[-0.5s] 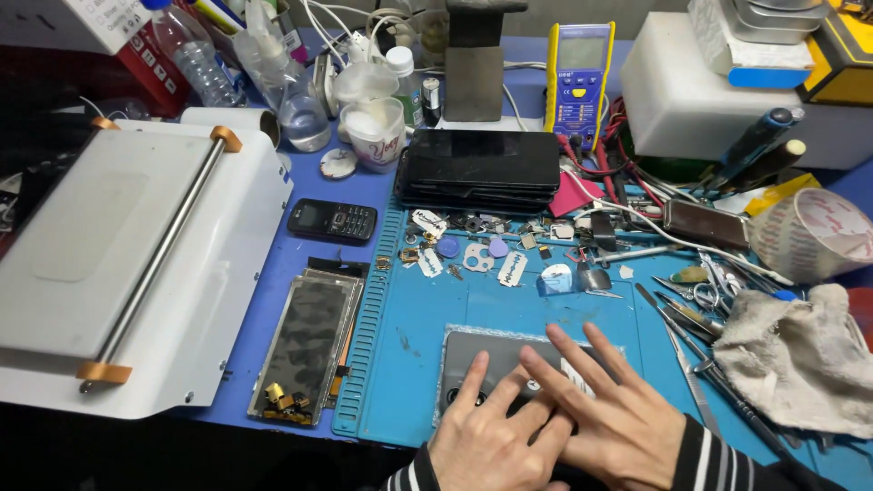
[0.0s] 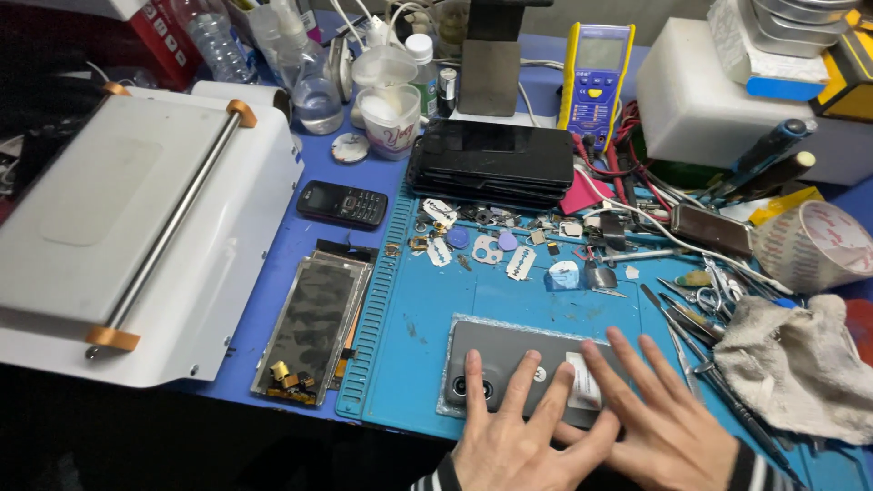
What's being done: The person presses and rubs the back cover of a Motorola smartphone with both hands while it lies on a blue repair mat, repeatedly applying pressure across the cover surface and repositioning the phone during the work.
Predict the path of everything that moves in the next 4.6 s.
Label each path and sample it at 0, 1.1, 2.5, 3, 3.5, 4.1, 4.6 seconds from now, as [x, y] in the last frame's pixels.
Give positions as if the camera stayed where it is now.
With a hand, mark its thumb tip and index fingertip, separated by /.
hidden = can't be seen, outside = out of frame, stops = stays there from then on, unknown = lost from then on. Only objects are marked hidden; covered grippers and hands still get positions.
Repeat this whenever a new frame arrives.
gray Motorola smartphone: [535, 375] [536, 383] [551, 393] [549, 390] [548, 390] [549, 398] [548, 398]
left hand: [591, 447]/[615, 419] [571, 481]/[588, 414] [529, 490]/[561, 393] outside/[559, 392] outside/[561, 395] [524, 490]/[556, 393] outside/[569, 406]
right hand: [601, 441]/[570, 405] [633, 461]/[583, 427] outside/[535, 415] outside/[526, 414] outside/[570, 430] outside/[651, 447] outside/[607, 445]

